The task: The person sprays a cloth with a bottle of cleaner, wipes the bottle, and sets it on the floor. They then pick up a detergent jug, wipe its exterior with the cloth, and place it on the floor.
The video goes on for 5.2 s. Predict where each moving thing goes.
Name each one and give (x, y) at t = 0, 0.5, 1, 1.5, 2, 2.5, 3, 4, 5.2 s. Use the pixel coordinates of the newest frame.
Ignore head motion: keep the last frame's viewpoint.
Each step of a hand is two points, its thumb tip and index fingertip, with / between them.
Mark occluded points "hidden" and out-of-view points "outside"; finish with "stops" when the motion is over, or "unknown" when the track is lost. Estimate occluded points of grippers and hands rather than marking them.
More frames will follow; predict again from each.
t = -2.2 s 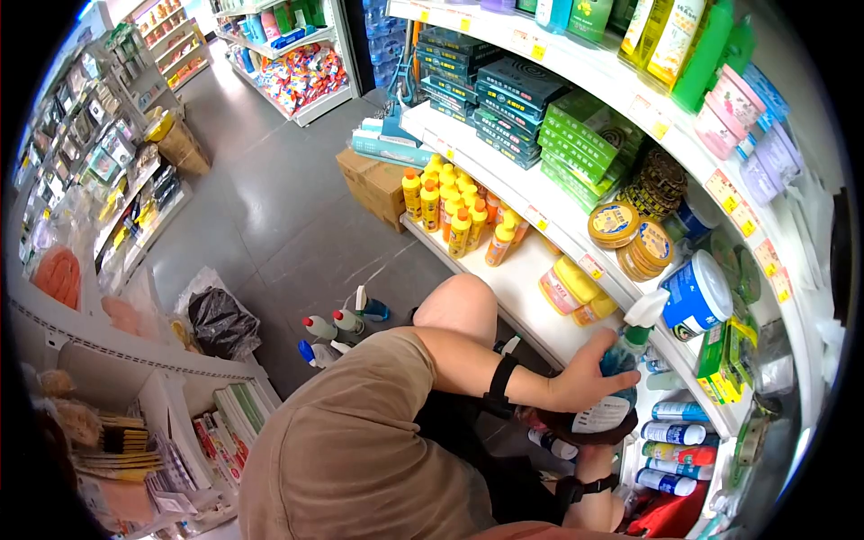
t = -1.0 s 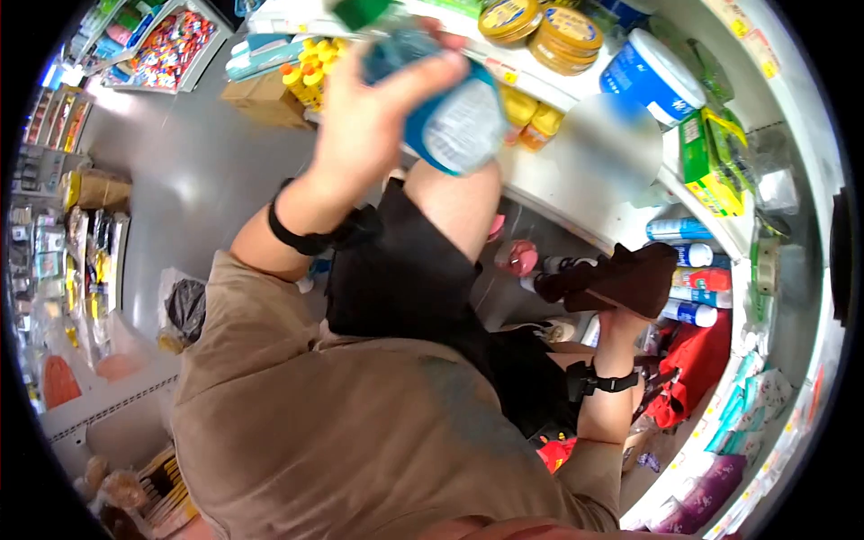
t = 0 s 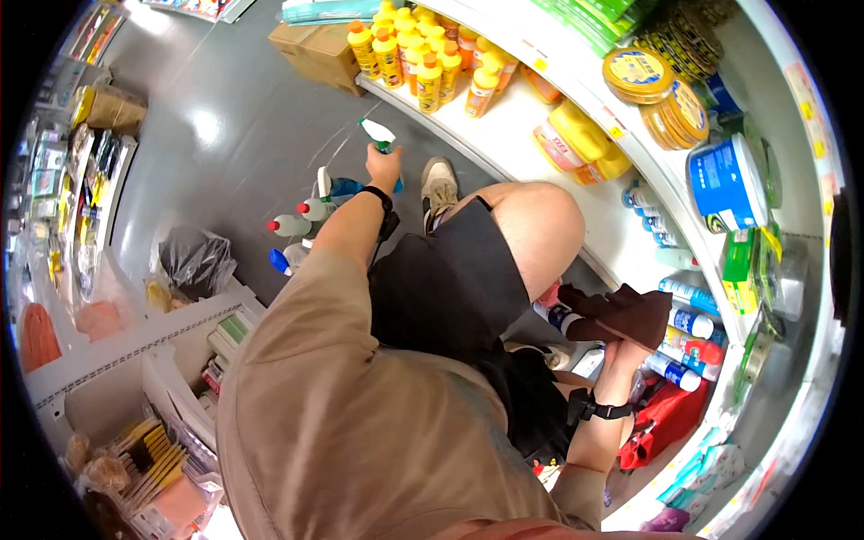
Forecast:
blue spray bottle with white and green trigger: (386, 158) (379, 169) (381, 177) (374, 175) (383, 182) (383, 182) hidden hidden hidden
brown cloth: (625, 315) (621, 306) (624, 312) (622, 318) (634, 329) (643, 351) (670, 364) (581, 325) (599, 314)
yellow detergent jug with pink label: (570, 138) (570, 138) (570, 138) (570, 138) (570, 138) (570, 138) (570, 138) (570, 138) (547, 157)
left hand: (400, 148)/(381, 145) (395, 162)/(379, 163) (404, 169)/(374, 179) (385, 171)/(371, 173) (414, 177)/(395, 187) (473, 117)/(456, 128) (820, 166)/(771, 124) (617, 210)/(596, 191) (588, 163)/(585, 161)
right hand: (657, 310)/(649, 296) (651, 300)/(646, 286) (651, 304)/(650, 292) (651, 312)/(645, 297) (649, 321)/(653, 307) (646, 342)/(653, 326) (667, 350)/(669, 354) (567, 347)/(569, 343) (588, 326)/(590, 321)

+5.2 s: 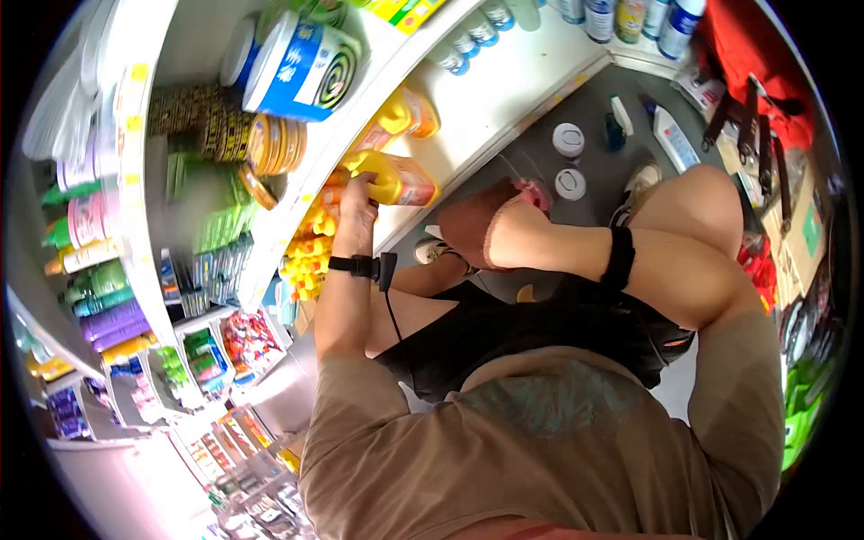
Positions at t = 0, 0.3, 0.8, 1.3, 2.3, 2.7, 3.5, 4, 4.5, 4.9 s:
brown cloth: (473, 223) (486, 214) (492, 164) (494, 165) (479, 239) (458, 264) (447, 311) (460, 280) stops
yellow detergent jug with pink label: (394, 180) (409, 194) (438, 229) (453, 226) (440, 185) (440, 201) (448, 241) (412, 240) (418, 237) (324, 286)
left hand: (371, 171)/(370, 173) (377, 207)/(380, 199) (332, 229)/(380, 252) (332, 207)/(390, 243) (427, 228)/(402, 236) (426, 230)/(387, 228) (422, 246)/(395, 251) (302, 218)/(361, 235) (313, 207)/(364, 233) (216, 286)/(262, 303)
right hand: (479, 243)/(478, 236) (494, 239)/(490, 225) (469, 182)/(472, 167) (480, 183)/(470, 163) (458, 252)/(445, 229) (436, 275)/(431, 261) (443, 321)/(426, 313) (445, 300)/(426, 290) (445, 306)/(430, 300) (460, 310)/(451, 309)

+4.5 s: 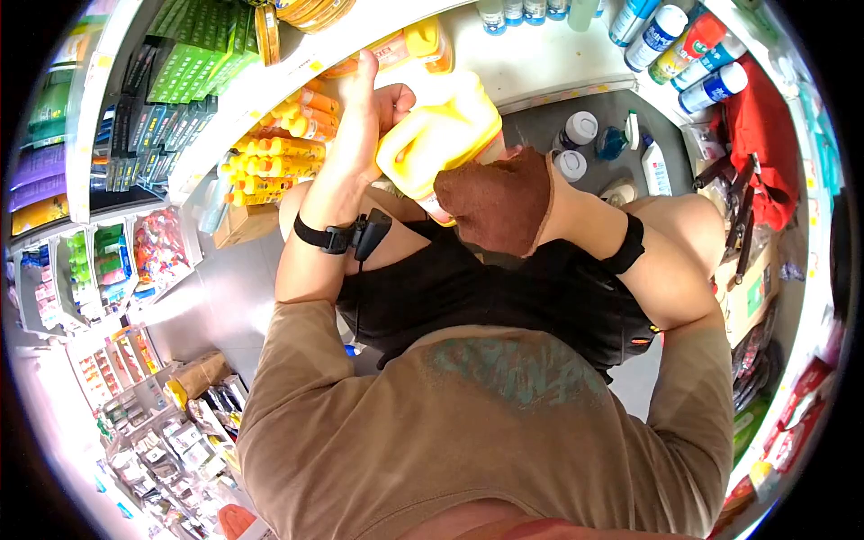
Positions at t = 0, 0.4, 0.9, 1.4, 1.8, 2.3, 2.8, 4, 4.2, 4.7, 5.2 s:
brown cloth: (497, 201) (508, 199) (497, 199) (498, 185) (479, 186) (467, 182) (483, 176) (538, 173) (532, 177) (526, 168) (538, 152)
yellow detergent jug with pink label: (441, 144) (312, 151) (163, 286) (241, 304) (275, 299) (299, 280) (301, 290) (301, 290) (301, 290) (301, 290) hidden
left hand: (361, 53)/(398, 110) (192, 91)/(241, 141) (91, 278)/(113, 283) (197, 298)/(214, 299) (240, 296)/(259, 300) (274, 277)/(282, 283) (273, 288)/(285, 288) (297, 125)/(307, 92) (432, 105)/(396, 89) (431, 49)/(401, 44) (421, 28)/(401, 22)
right hand: (466, 221)/(457, 207) (484, 230)/(478, 225) (477, 232)/(456, 203) (484, 196)/(474, 178) (466, 188)/(461, 178) (456, 193)/(448, 177) (471, 211)/(453, 190) (507, 187)/(512, 180) (503, 194)/(507, 184) (515, 190)/(514, 176) (524, 168)/(521, 159)

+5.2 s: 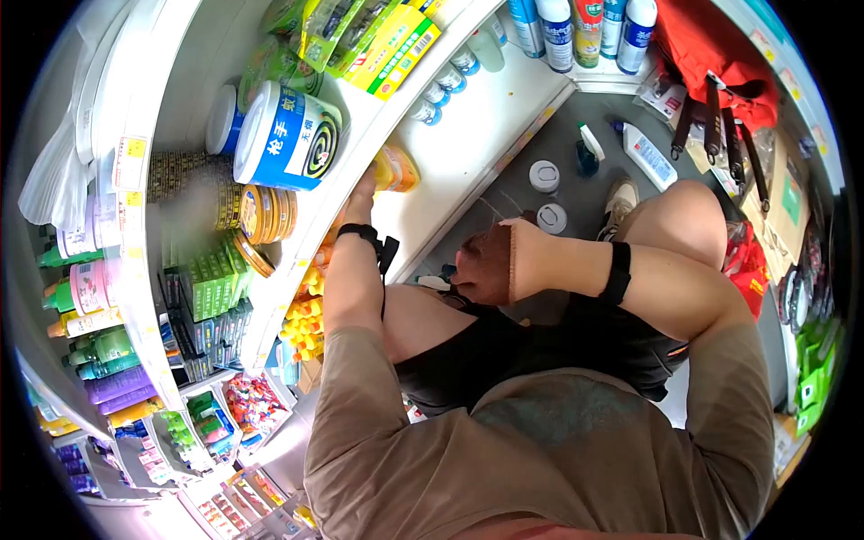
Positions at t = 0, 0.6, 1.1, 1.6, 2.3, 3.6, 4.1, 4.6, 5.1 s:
brown cloth: (486, 265) (485, 208) (473, 239) (471, 274) (468, 280) (498, 244) (486, 255) (505, 245) (531, 179)
yellow detergent jug with orange label: (391, 167) (422, 181) (457, 209) (459, 221) (467, 225) (463, 250) (461, 242) (447, 243) (432, 238)
left hand: (371, 160)/(354, 161) (400, 176)/(384, 179) (440, 229)/(420, 225) (434, 241)/(417, 238) (444, 257)/(427, 250) (449, 266)/(431, 258) (446, 267)/(422, 260) (428, 258)/(407, 254) (409, 259)/(387, 251)
right hand: (479, 287)/(476, 277) (468, 213)/(468, 205) (464, 253)/(458, 235) (471, 283)/(459, 272) (454, 291)/(449, 276) (490, 257)/(480, 241) (469, 267)/(470, 264) (485, 258)/(489, 252) (525, 175)/(516, 149)

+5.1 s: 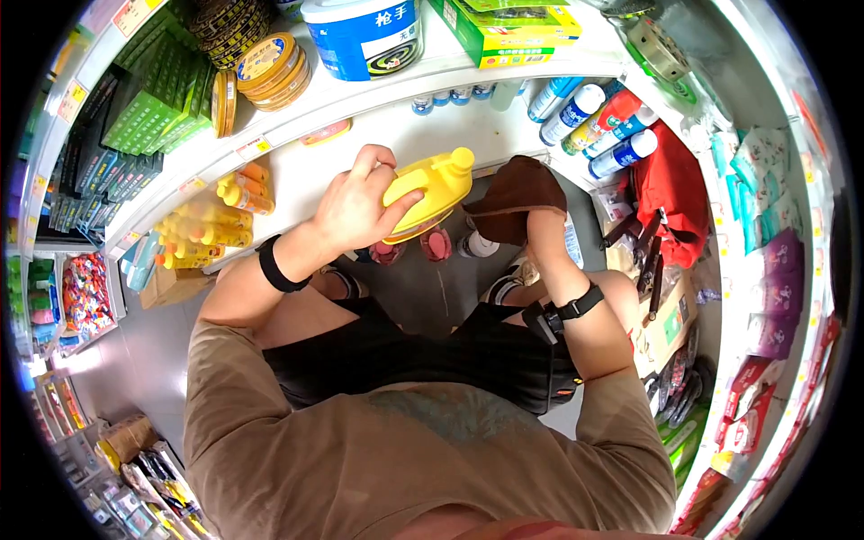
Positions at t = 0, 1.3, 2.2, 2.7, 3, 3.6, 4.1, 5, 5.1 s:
brown cloth: (517, 198) (462, 230) (532, 197) (498, 228) (492, 213) (510, 210) (508, 198) (551, 181) (545, 177)
yellow detergent jug with orange label: (424, 194) (409, 223) (445, 218) (444, 232) (449, 233) (451, 236) (449, 224) (437, 215) (413, 213)
left hand: (412, 197)/(391, 179) (409, 218)/(399, 206) (420, 223)/(411, 203) (427, 230)/(410, 210) (425, 228)/(412, 208) (424, 220)/(411, 203) (417, 210)/(401, 199) (382, 208)/(363, 197) (348, 205)/(330, 195)
right hand: (516, 192)/(518, 171) (435, 240)/(435, 224) (509, 203)/(505, 176) (479, 242)/(484, 226) (471, 234)/(475, 223) (489, 216)/(499, 216) (490, 201)/(496, 198) (531, 173)/(534, 159) (526, 170)/(527, 153)

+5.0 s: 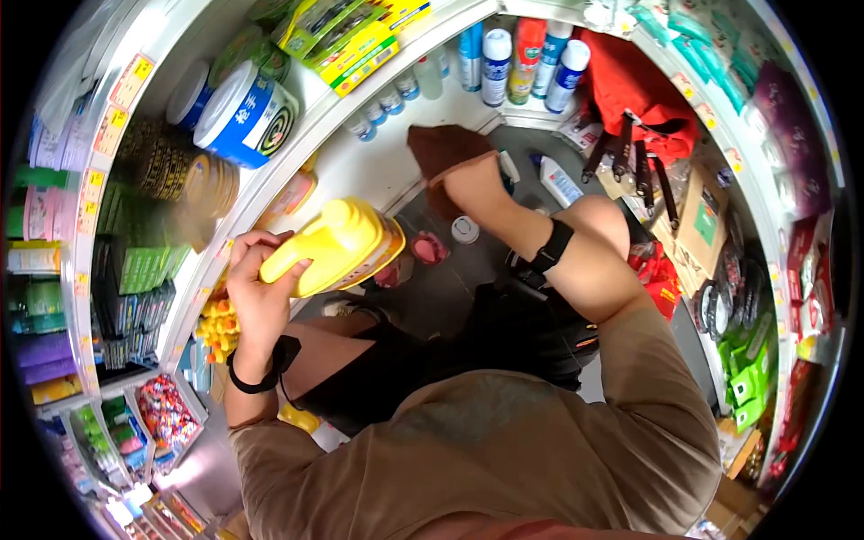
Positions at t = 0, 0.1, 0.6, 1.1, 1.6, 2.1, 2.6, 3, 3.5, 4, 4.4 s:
brown cloth: (445, 158) (451, 154) (446, 175) (408, 186) (404, 208) (417, 224) (436, 233) (433, 240) (405, 241) (391, 220) (389, 213)
yellow detergent jug with orange label: (337, 248) (317, 257) (231, 317) (215, 376) (215, 440) (253, 466) (302, 456) (327, 454) stops
left hand: (303, 261)/(285, 260) (276, 271)/(261, 270) (179, 329)/(180, 322) (158, 392)/(161, 377) (184, 459)/(187, 456) (239, 479)/(252, 485) (294, 461)/(307, 468) (325, 457)/(334, 464) (304, 461)/(309, 468) (175, 483)/(166, 458) (268, 306)/(269, 307)
right hand: (423, 161)/(418, 149) (429, 158)/(421, 142) (436, 155)/(423, 142) (401, 152)/(382, 142) (389, 163)/(381, 165) (396, 190)/(395, 188) (414, 198)/(416, 203) (410, 203)/(410, 207) (385, 208)/(387, 207) (362, 200)/(363, 191) (385, 214)/(380, 215)

